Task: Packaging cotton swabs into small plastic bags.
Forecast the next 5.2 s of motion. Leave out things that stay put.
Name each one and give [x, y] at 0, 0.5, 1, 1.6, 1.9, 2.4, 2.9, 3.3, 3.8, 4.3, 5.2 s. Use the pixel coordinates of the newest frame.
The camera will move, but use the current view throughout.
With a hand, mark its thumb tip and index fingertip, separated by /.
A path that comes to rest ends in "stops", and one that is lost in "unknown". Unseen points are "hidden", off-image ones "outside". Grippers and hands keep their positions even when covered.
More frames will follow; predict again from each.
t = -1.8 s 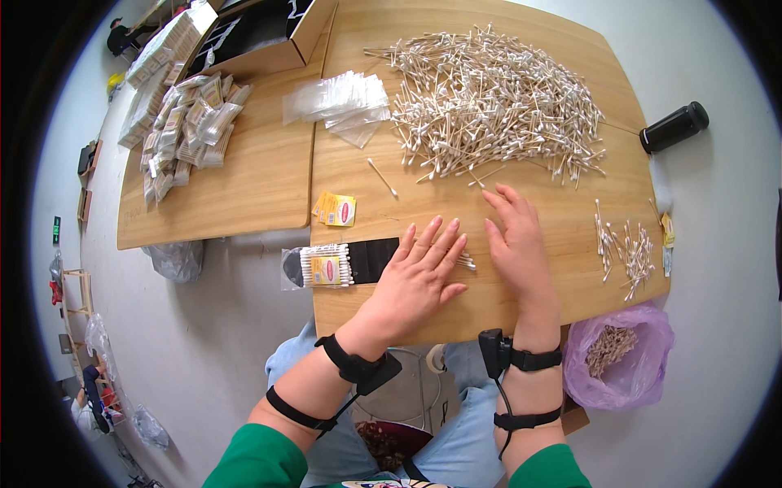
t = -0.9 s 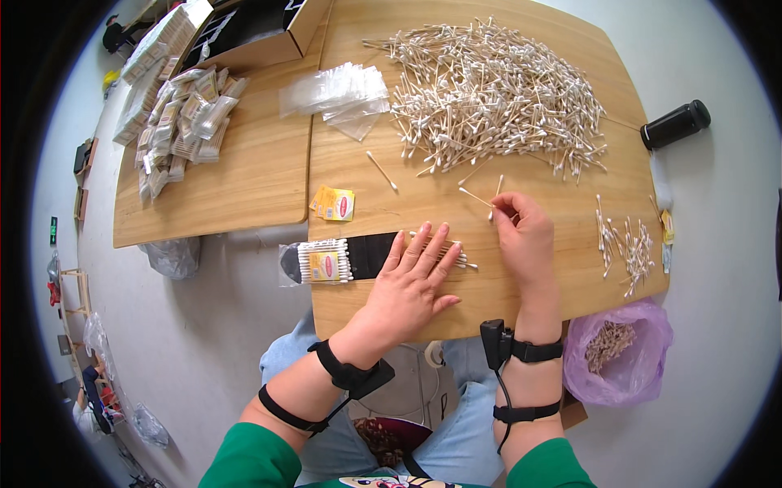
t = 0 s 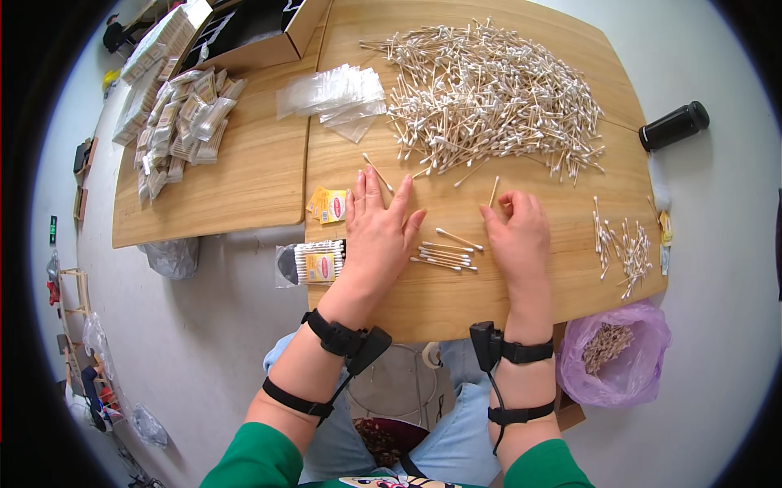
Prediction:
single cotton swab: [379, 174] [397, 194] [417, 214] hidden hidden hidden hidden hidden hidden hidden hidden
single cotton swab: hidden hidden [423, 192] [445, 224] [460, 227] [450, 242] hidden hidden hidden hidden hidden
single cotton swab: hidden hidden hidden [484, 184] [484, 184] [480, 195] [476, 205] [477, 222] hidden hidden hidden
thin-tipped cotton swab: hidden hidden hidden hidden hidden hidden [470, 180] [470, 180] [470, 180] [499, 197] [455, 213]
left hand: [407, 211]/[402, 176] [412, 220]/[407, 197] [403, 221]/[401, 213] [433, 238]/[432, 234] [428, 243]/[431, 241] [434, 211]/[444, 182] [445, 232]/[459, 216] [437, 217]/[438, 207] [431, 215]/[426, 212] [429, 212]/[425, 210] [444, 217]/[438, 213]
right hand: [493, 206]/[504, 205] [470, 225]/[470, 205] [473, 211]/[476, 187] [462, 222]/[469, 220] [466, 230]/[473, 226] [464, 244]/[465, 238] [491, 217]/[491, 199] [495, 226]/[502, 210] [466, 215]/[468, 195] [489, 213]/[498, 206] [460, 226]/[465, 220]

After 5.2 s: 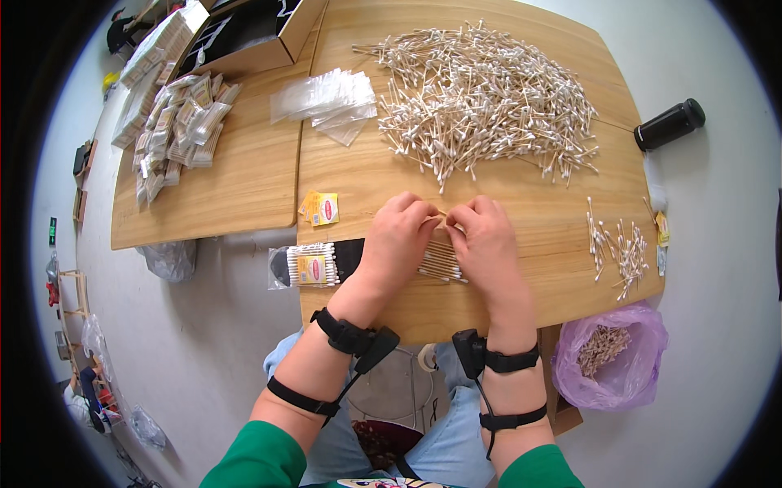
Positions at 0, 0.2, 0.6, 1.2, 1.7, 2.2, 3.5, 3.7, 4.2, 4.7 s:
first bunch of cotton swabs: [440, 261] [440, 261] [440, 261] [440, 261] [436, 262] [426, 265] [391, 262] [373, 260] [349, 256] [349, 259]
clear swab bag with yellow label: [305, 265] [305, 265] [305, 265] [305, 265] [305, 265] [305, 265] [317, 261] stops
thin-tipped cotton swab: [446, 216] [462, 215] [575, 225] [573, 236] stops
single cotton swab: hidden hidden [441, 183] [445, 226] [441, 244] hidden hidden hidden hidden hidden
left hand: [435, 220]/[430, 217] [429, 219]/[426, 215] [442, 223]/[444, 193] [424, 239]/[432, 226] [410, 225]/[434, 216] [387, 231]/[419, 218] [297, 233]/[295, 239] [297, 233]/[301, 238] [299, 229]/[306, 235] [294, 223]/[307, 249]
right hand: [451, 229]/[456, 223] [464, 226]/[471, 223] [570, 231]/[576, 231] [490, 221]/[492, 213] [495, 240]/[477, 221] [476, 241]/[450, 218] [400, 279]/[404, 232] [385, 276]/[386, 230] [355, 271]/[357, 227] [349, 289]/[373, 224]

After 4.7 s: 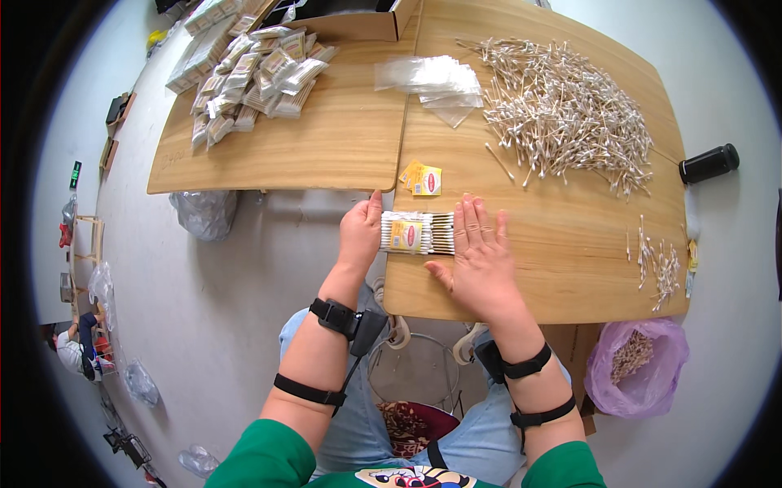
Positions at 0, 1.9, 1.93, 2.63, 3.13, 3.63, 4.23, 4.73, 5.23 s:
second bunch of cotton swabs: hidden hidden hidden [564, 212] [537, 235] [524, 265] stops
left hand: [377, 190]/[382, 220] [522, 217]/[527, 192] [520, 215]/[525, 191] [491, 199]/[499, 180] [485, 203]/[484, 198] [510, 249]/[509, 243] [492, 258]/[508, 252] [477, 216]/[471, 206] [501, 243]/[499, 233]
right hand: [427, 263]/[462, 204] [537, 224]/[545, 191] [538, 224]/[548, 191] [567, 224]/[581, 198] [550, 245]/[557, 241] [552, 246]/[554, 242] [536, 267]/[537, 258] [559, 228]/[565, 229] [536, 254]/[538, 246]

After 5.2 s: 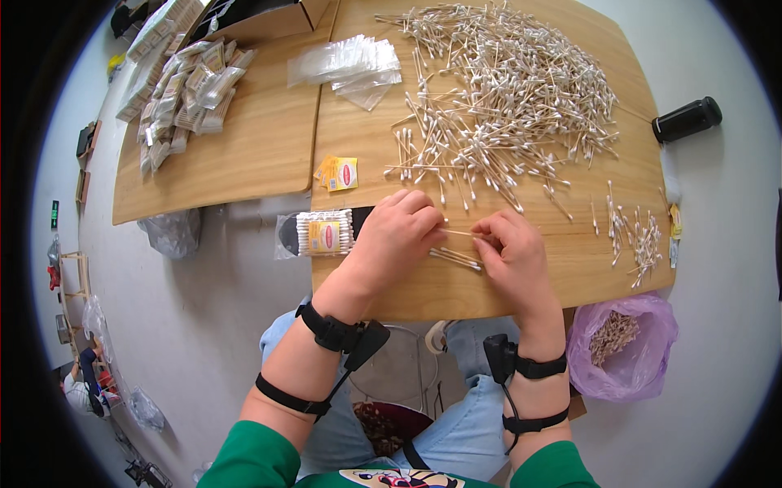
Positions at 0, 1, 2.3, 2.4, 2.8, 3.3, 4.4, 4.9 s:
left hand: [438, 231]/[432, 221] [440, 232]/[443, 221] [432, 216]/[435, 200] [431, 209]/[435, 191] [425, 196]/[430, 180] [433, 201]/[435, 188] [413, 198]/[414, 192] [412, 193]/[423, 182]
right hand: [480, 239]/[481, 230] [469, 213]/[478, 201] [468, 199]/[474, 191] [468, 199]/[474, 192] [480, 224]/[486, 220] [488, 219]/[496, 215] [473, 205]/[478, 202] [476, 205]/[482, 196]

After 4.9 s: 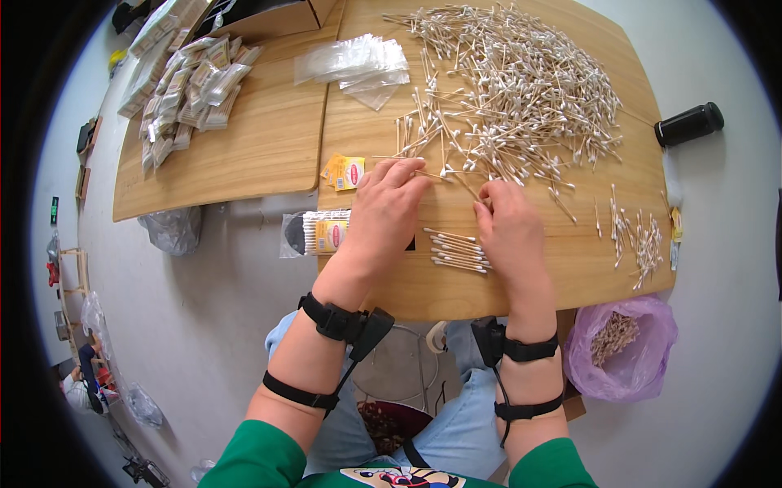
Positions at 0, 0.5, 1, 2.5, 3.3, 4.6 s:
left hand: [419, 194]/[430, 183] [422, 202]/[434, 192] [445, 225]/[448, 220] [434, 212]/[428, 205] [439, 205]/[429, 202] [444, 206]/[438, 196]
right hand: [482, 206]/[488, 198] [496, 240]/[499, 234] [483, 207]/[481, 182] [478, 221]/[483, 218] [479, 213]/[486, 208] [455, 196]/[454, 188]

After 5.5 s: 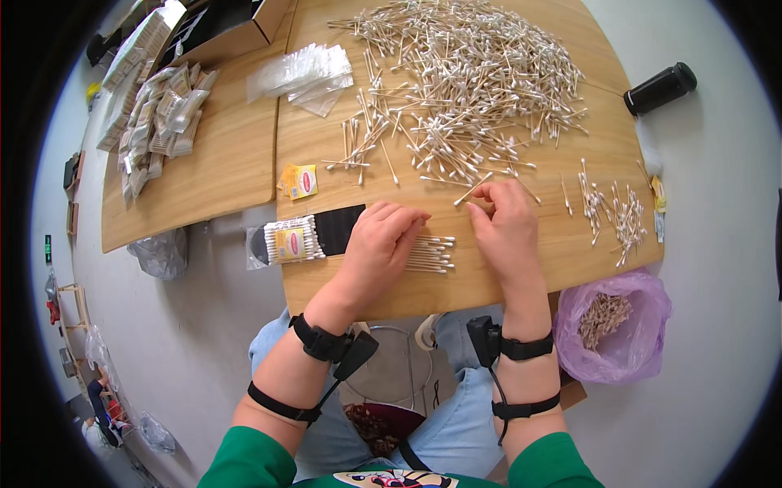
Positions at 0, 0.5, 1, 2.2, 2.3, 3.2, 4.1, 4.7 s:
second bunch of cotton swabs: [428, 253] [428, 253] [428, 253] [428, 253] [428, 253] [413, 248] [409, 243] [414, 240]
left hand: [416, 223]/[423, 218] [423, 216]/[430, 206] [423, 213]/[431, 202] [368, 183]/[388, 172] [371, 183]/[390, 172] [364, 208]/[400, 186] [392, 216]/[425, 186] [381, 207]/[417, 186]
right hand: [475, 206]/[478, 195] [503, 205]/[510, 204] [562, 202]/[563, 188] [445, 208]/[446, 206] [446, 213]/[445, 206] [468, 227]/[439, 197] [488, 215]/[453, 215] [447, 244]/[442, 259]

